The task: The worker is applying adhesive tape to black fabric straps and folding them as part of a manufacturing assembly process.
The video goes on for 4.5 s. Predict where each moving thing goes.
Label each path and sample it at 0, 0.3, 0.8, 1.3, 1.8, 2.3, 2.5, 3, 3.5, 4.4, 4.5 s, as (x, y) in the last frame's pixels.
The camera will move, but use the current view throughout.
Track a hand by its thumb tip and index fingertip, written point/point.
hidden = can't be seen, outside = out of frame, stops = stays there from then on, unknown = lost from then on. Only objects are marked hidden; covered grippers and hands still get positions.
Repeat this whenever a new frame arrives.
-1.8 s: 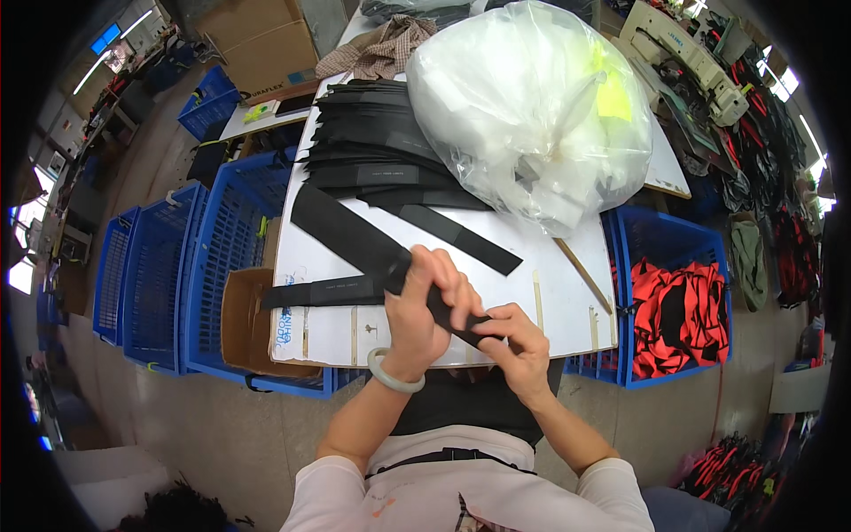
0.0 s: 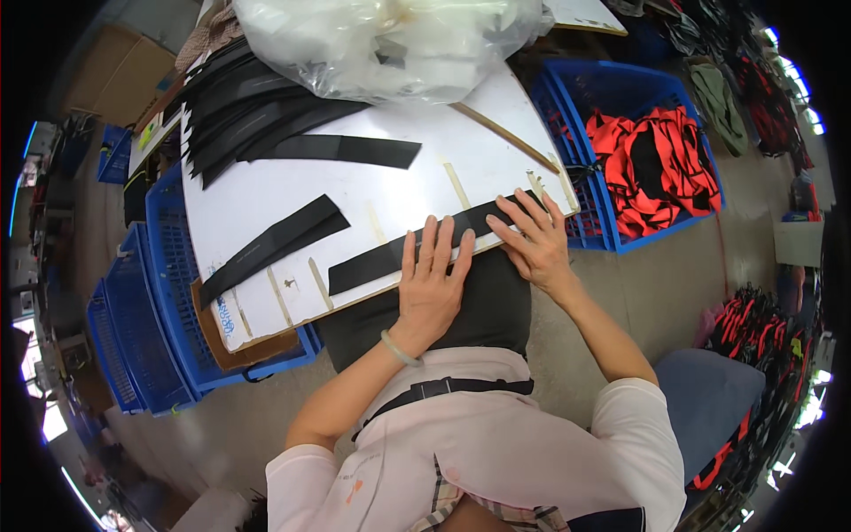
black fabric strap: (432, 241) (429, 241) (428, 241) (431, 244) (443, 237) (432, 241) (432, 241) (434, 240) (344, 260) (263, 241) (263, 241)
black fabric strap: (335, 148) (335, 148) (335, 148) (335, 148) (335, 148) (335, 148) (335, 148) (335, 148) (324, 152) (301, 193) (290, 198)
left hand: (453, 274)/(464, 233) (453, 270)/(466, 233) (450, 275)/(464, 235) (450, 277)/(465, 237) (468, 267)/(479, 234) (475, 272)/(477, 232) (478, 273)/(478, 231) (479, 272)/(480, 231) (364, 267)/(374, 234) (274, 194)/(289, 168) (263, 194)/(280, 175)
right hand: (504, 241)/(490, 220) (502, 241)/(489, 220) (507, 244)/(495, 217) (480, 177)/(474, 162) (378, 265)/(366, 251) (360, 269)/(368, 260) (358, 269)/(367, 262) (360, 268)/(370, 261) (396, 159)/(398, 160) (336, 212)/(345, 204) (323, 223)/(335, 209)

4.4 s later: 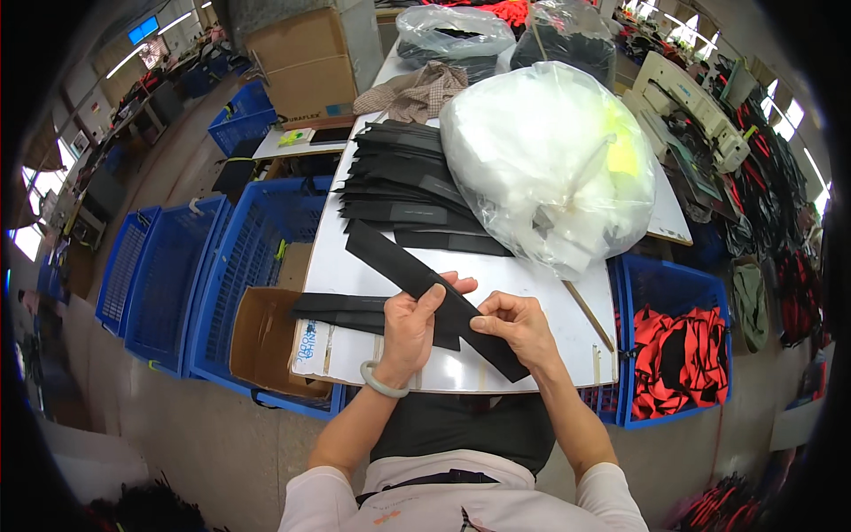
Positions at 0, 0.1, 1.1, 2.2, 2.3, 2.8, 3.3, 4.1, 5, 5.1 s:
black fabric strap: (436, 294) (426, 292) (459, 286) (470, 282) (479, 293) (398, 336) (411, 342) (460, 269) (421, 89) (433, 85)
large clear plastic bag of white strips: (548, 166) (548, 166) (548, 166) (548, 166) (548, 166) (548, 166) (559, 162) (577, 159) (578, 166) (581, 165)
left hand: (441, 289)/(455, 276) (435, 285)/(450, 278) (454, 269)/(468, 283) (465, 268)/(474, 278) (495, 286)/(498, 294) (406, 296)/(415, 336) (427, 305)/(430, 337) (464, 224)/(471, 241) (457, 84)/(454, 87) (471, 80)/(469, 82)
right hand: (473, 326)/(478, 323) (458, 328)/(467, 322) (479, 329)/(490, 345) (492, 335)/(501, 309) (496, 339)/(504, 320) (546, 293)/(546, 289) (521, 224)/(534, 201) (542, 215)/(571, 207) (549, 251)/(561, 247) (545, 232)/(556, 234)

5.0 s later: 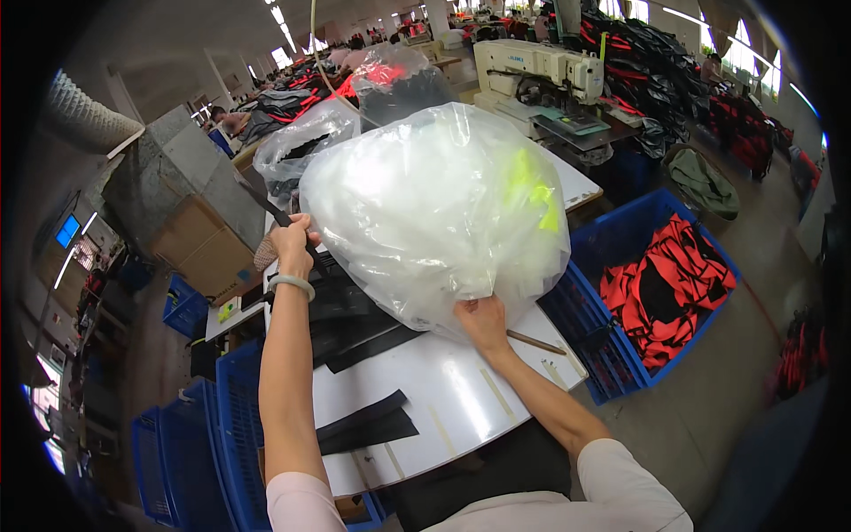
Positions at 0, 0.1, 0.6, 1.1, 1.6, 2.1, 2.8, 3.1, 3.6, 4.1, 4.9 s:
black fabric strap: (291, 226) (298, 218) (310, 242) (309, 246) (428, 308) (408, 270) (407, 401) (413, 407) (398, 411) (385, 416) (384, 422)
large clear plastic bag of white strips: (436, 217) (440, 213) (435, 209) (433, 231) (436, 220) (433, 223) (433, 240) stops
translucent white strip: hidden hidden hidden hidden hidden (456, 298) (440, 393) (446, 404) (438, 410) (448, 433) (424, 434)
left hand: (306, 213)/(307, 216) (313, 203)/(314, 206) (323, 230)/(322, 232) (317, 238)/(317, 238) (462, 289)/(464, 289) (427, 255)/(426, 246) (444, 404)/(440, 384) (447, 404)/(442, 400) (369, 379)/(390, 397) (355, 392)/(383, 405) (352, 396)/(377, 406)
right hand: (455, 304)/(467, 293) (444, 291)/(458, 284) (433, 248)/(431, 246) (458, 308)/(473, 304) (467, 293)/(471, 296) (466, 298)/(466, 290) (460, 393)/(466, 390) (447, 421)/(453, 406) (445, 424)/(456, 415) (447, 437)/(465, 432) (437, 443)/(432, 433)

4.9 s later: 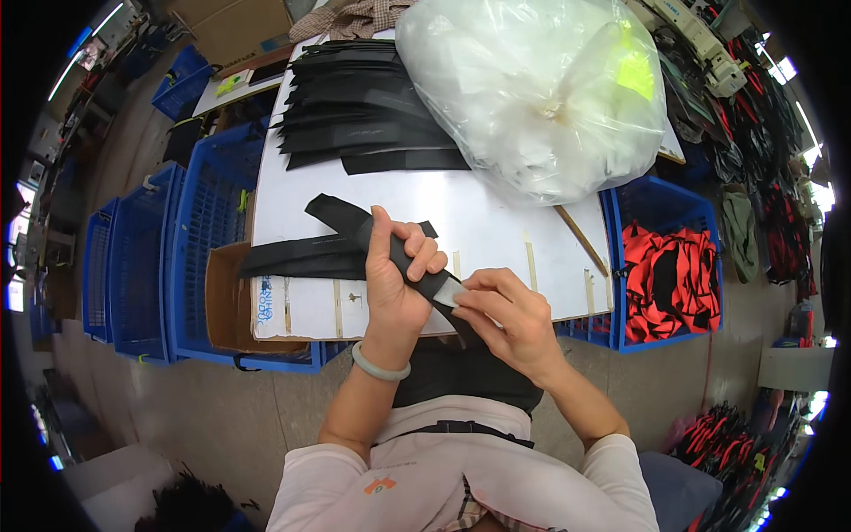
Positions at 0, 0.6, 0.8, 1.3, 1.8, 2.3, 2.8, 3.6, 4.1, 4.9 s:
black fabric strap: (403, 258) (397, 256) (395, 252) (439, 295) (469, 279) (480, 308) (482, 306) (488, 308) stops
left hand: (372, 209)/(404, 234) (361, 210)/(394, 234) (367, 215)/(397, 247) (476, 303)/(499, 288) (477, 348)/(478, 335) (486, 341)/(507, 306) (492, 341)/(518, 305) (500, 337)/(522, 305) (506, 335)/(521, 306) (521, 329)/(526, 298)
right hand: (460, 310)/(465, 297) (434, 331)/(433, 291) (439, 326)/(438, 294) (474, 312)/(476, 294) (531, 294)/(535, 283) (539, 325)/(544, 306) (542, 324)/(547, 307) (545, 324)/(547, 308) (545, 324)/(549, 307) (464, 327)/(459, 309)

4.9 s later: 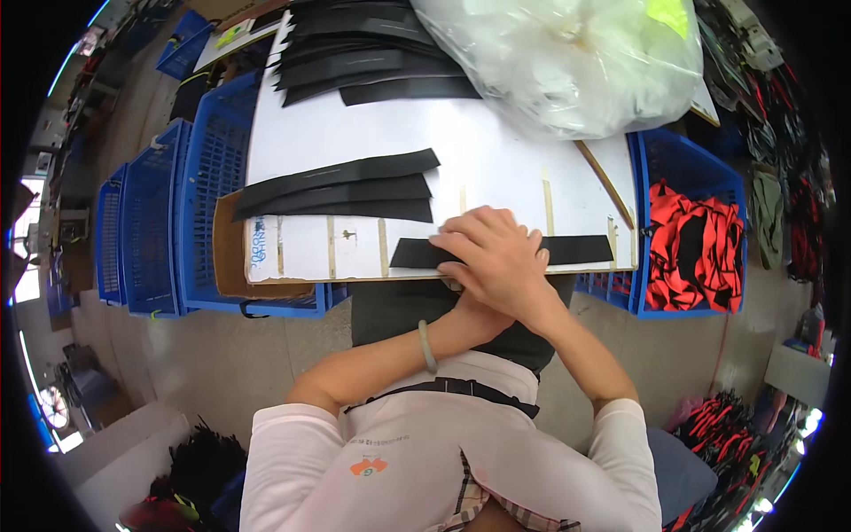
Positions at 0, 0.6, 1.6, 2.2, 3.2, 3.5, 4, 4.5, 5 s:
black fabric strap: (505, 251) (498, 253) (326, 177) (326, 188) stops
black fabric strap: (410, 88) (410, 88) (410, 88) (419, 93) (388, 146) (410, 175) (440, 182) (443, 165) (460, 149)
left hand: (536, 279)/(542, 245) (537, 294)/(549, 251) (361, 188)/(366, 155) (367, 209)/(359, 178) (369, 147)/(378, 137) (367, 136)/(410, 124) (419, 131)/(441, 150) (400, 110)/(433, 119) (453, 106)/(478, 123)
right hand: (470, 271)/(464, 249) (414, 253)/(425, 249) (579, 184)/(573, 183) (422, 105)/(421, 96) (444, 202)/(470, 179) (466, 235)/(497, 238) (470, 212)/(477, 217) (487, 207)/(490, 192) (493, 187)/(503, 185)

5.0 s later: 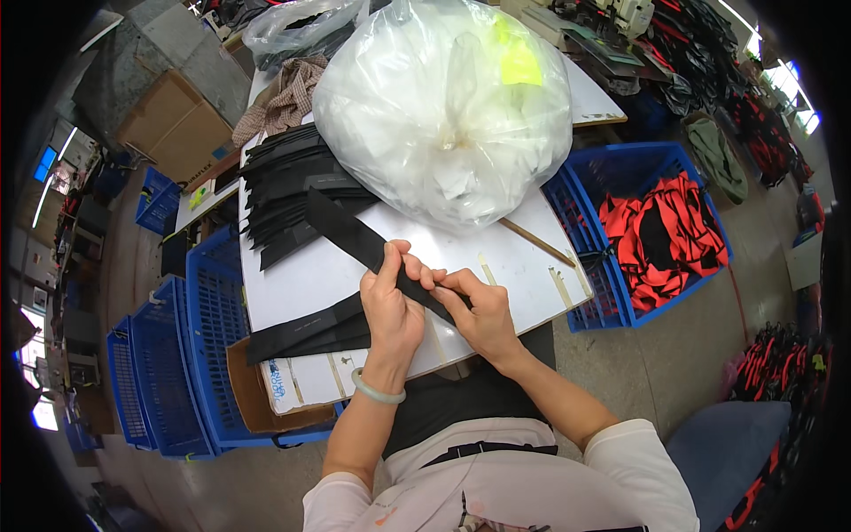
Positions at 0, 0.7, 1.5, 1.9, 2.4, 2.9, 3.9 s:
black fabric strap: (402, 273) (396, 272) (375, 302) (372, 308) (388, 298) (396, 301) (352, 301)
translucent white strip: hidden hidden hidden (470, 188) (464, 229) (439, 295) (435, 342)
left hand: (385, 243)/(407, 248) (374, 237)/(402, 248) (353, 263)/(372, 292) (362, 270)/(379, 298) (408, 273)/(420, 270) (441, 294)/(440, 277) (324, 269)/(351, 291)
right hand: (437, 291)/(445, 286) (427, 309)/(436, 286) (451, 188)/(466, 178) (464, 196)/(475, 199) (498, 246)/(501, 247) (468, 315)/(475, 311) (438, 357)/(448, 341)

